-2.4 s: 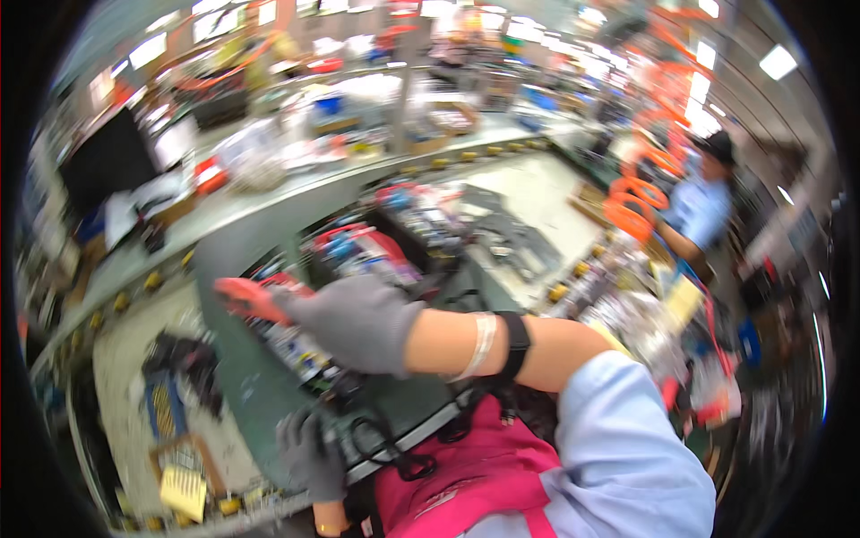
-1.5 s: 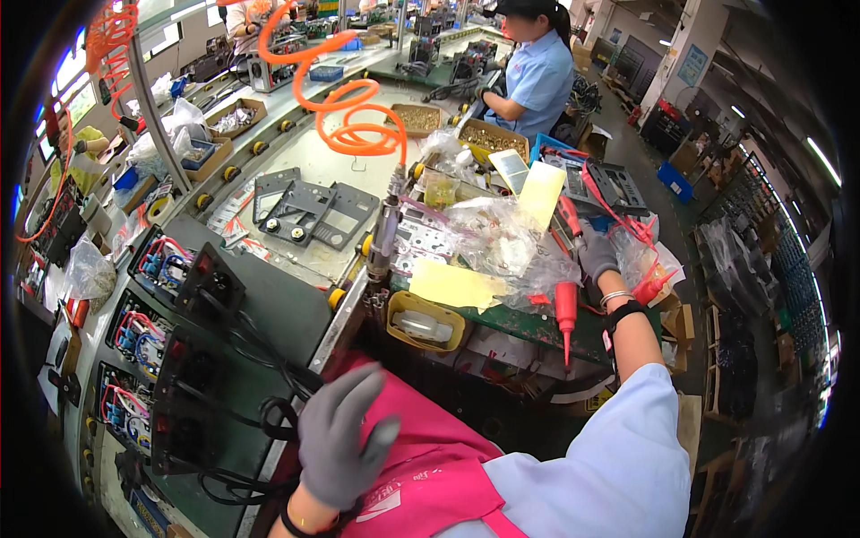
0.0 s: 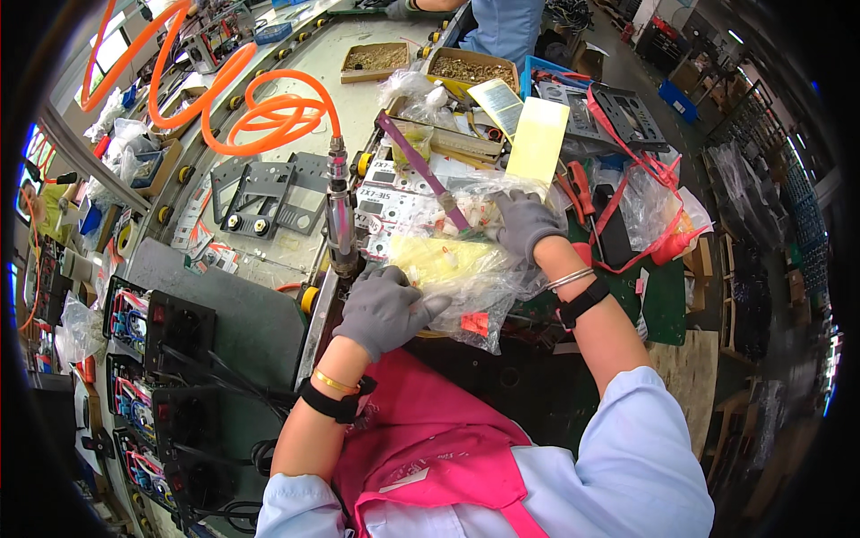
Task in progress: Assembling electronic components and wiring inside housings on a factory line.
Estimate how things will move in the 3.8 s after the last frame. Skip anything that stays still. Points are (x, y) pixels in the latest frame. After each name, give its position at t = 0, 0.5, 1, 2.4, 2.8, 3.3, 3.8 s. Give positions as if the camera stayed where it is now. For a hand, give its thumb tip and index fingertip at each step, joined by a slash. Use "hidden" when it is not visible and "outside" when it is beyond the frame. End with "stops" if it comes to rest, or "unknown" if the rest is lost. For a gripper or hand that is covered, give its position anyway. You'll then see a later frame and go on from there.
clear plastic bag: (470, 262) (446, 265) (460, 272) (450, 269) stops
barcode label strip: (641, 303) (641, 303) (640, 323) (546, 298) (547, 312) (546, 315) (540, 319)
left hand: (437, 304)/(413, 303) (435, 281)/(432, 249) (436, 273)/(435, 242) (528, 276)/(557, 297) (534, 293)/(559, 315) (536, 335)/(545, 329) (527, 347)/(530, 346)
right hand: (498, 231)/(497, 193) (455, 255)/(453, 219) (632, 285)/(645, 270) (585, 296)/(582, 292) (553, 339)/(545, 335) (549, 338)/(544, 333) (545, 339)/(543, 338)

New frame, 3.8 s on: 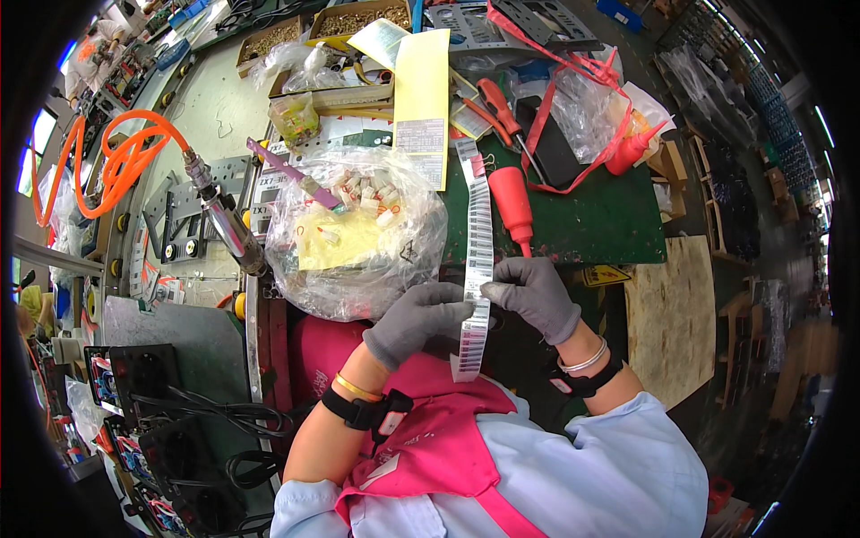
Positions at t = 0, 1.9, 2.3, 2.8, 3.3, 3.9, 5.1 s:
clear plastic bag: (356, 235) (356, 235) (356, 235) (364, 248) (370, 243) (356, 254) (368, 276)
barcode label strip: (478, 266) (467, 274) (476, 268) (468, 173) (468, 173) (468, 173) hidden
purple flat blade tool: (296, 175) (296, 175) (296, 175) (296, 175) (296, 175) (276, 171) (294, 197)
bunch of small white connectors: (367, 192) (367, 192) (367, 192) (367, 192) hidden hidden (379, 223)
left hand: (464, 304)/(474, 300) (474, 316)/(473, 323) (490, 356)/(483, 323) (366, 249)/(354, 231) (310, 254)/(275, 227) (306, 261)/(286, 242) (288, 300)/(294, 286)
right hand: (486, 290)/(487, 288) (485, 325)/(490, 336) (498, 325)/(498, 330) (400, 256)/(387, 243) (397, 203)/(383, 171) (314, 185)/(323, 177) (404, 207)/(381, 198)

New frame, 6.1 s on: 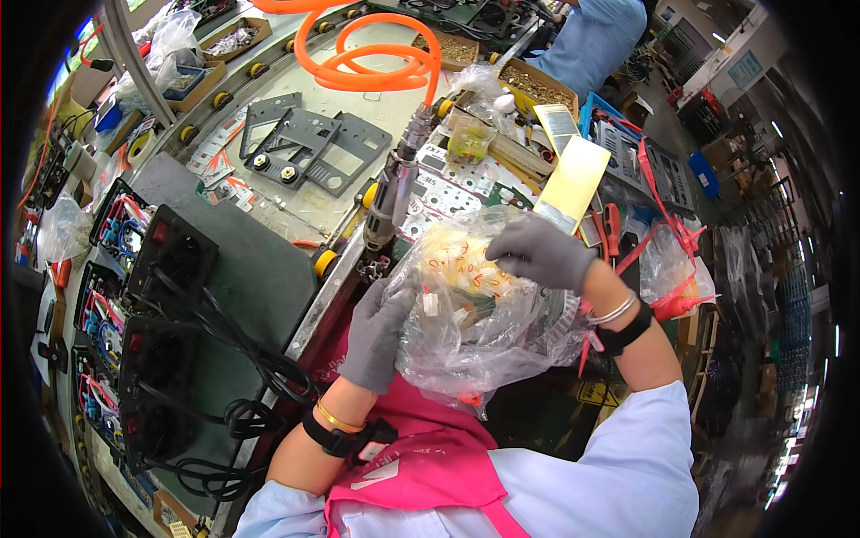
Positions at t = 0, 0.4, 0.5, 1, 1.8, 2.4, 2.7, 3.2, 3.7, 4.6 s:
bunch of small white connectors: (481, 269) (484, 271) (486, 272) (542, 182) (514, 188) (496, 192) stops
left hand: (408, 293)/(414, 285) (409, 293)/(415, 284) (408, 293)/(413, 284) (405, 291)/(409, 283) (401, 291)/(408, 281) (400, 289)/(407, 280) (402, 287)/(408, 274) (395, 286)/(400, 273) (394, 288)/(401, 278) (395, 293)/(405, 279)
right hand: (515, 255)/(500, 246) (513, 274)/(498, 253) (514, 273)/(501, 253) (540, 183)/(537, 167) (485, 268)/(469, 259) (503, 199)/(497, 179) (481, 239)/(470, 229) (473, 250)/(459, 238) (514, 179)/(508, 166) (474, 280)/(457, 251)

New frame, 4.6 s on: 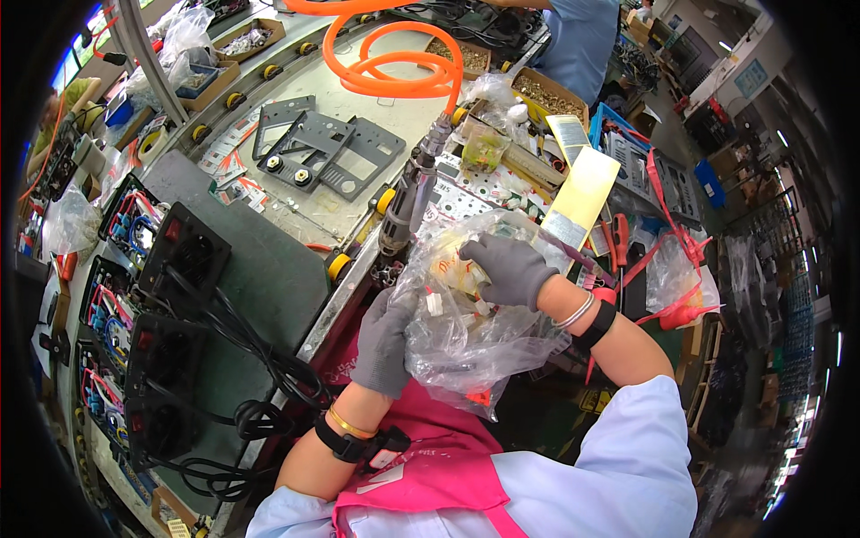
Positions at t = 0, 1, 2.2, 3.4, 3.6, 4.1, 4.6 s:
clear plastic bag: (481, 312) (489, 309) (497, 318) (507, 313) stops
left hand: (409, 298)/(419, 285) (414, 305)/(422, 293) (424, 304)/(434, 292) (431, 309)/(439, 296) (436, 312)/(443, 299) stops
right hand: (486, 287)/(469, 258) (524, 206)/(522, 187) (533, 282)/(523, 270) (542, 202)/(541, 185) (544, 208)/(537, 187) (530, 281)/(521, 271) (525, 322)/(509, 313)

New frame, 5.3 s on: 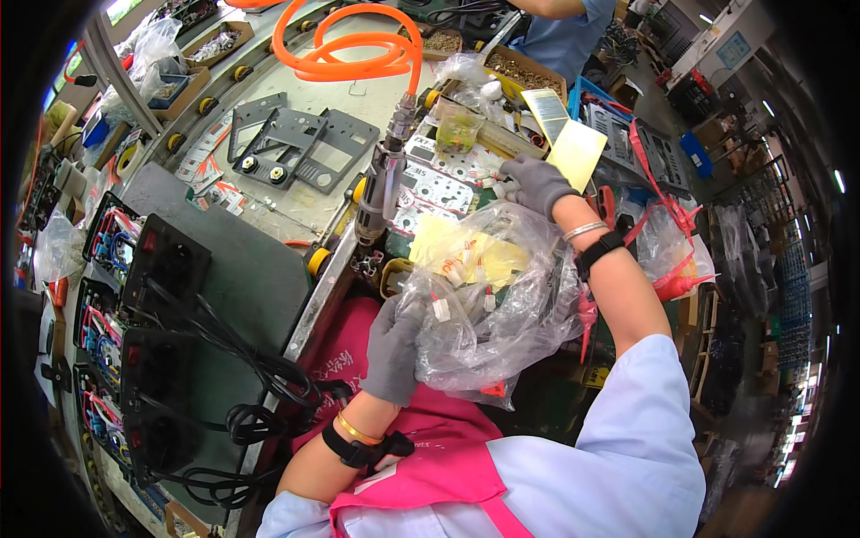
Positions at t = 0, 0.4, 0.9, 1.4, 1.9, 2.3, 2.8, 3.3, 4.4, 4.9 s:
left hand: (417, 305)/(422, 293) (418, 296)/(424, 286) (417, 284)/(424, 275) (417, 287)/(422, 278) (414, 284)/(420, 277) (416, 289)/(421, 280) (414, 289)/(420, 281) (412, 289)/(416, 277) stops
right hand: (514, 182)/(507, 169) (492, 269)/(471, 264) (505, 250)/(488, 236) (499, 251)/(484, 236) (511, 244)/(493, 227) (509, 174)/(503, 159) (474, 239)/(463, 224) (512, 190)/(503, 167) (510, 169)/(503, 152) (496, 284)/(479, 278)

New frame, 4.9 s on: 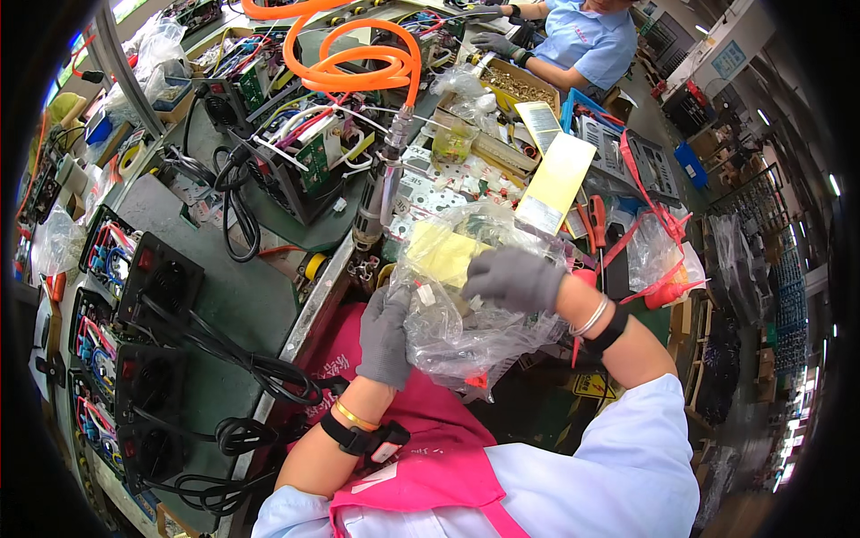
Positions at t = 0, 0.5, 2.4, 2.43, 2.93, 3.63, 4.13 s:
clear plastic bag: (476, 296) (473, 286) (411, 333) (396, 335) (411, 351) outside hidden
left hand: (405, 289)/(412, 279) (411, 284)/(417, 276) (379, 349)/(392, 324) (384, 355)/(391, 327) (344, 342)/(399, 317) unknown
right hand: (488, 290)/(472, 284) (495, 268)/(481, 258) (404, 382)/(395, 338) (409, 376)/(405, 324) (443, 355)/(437, 309) (284, 494)/(267, 478) (268, 479)/(265, 475)

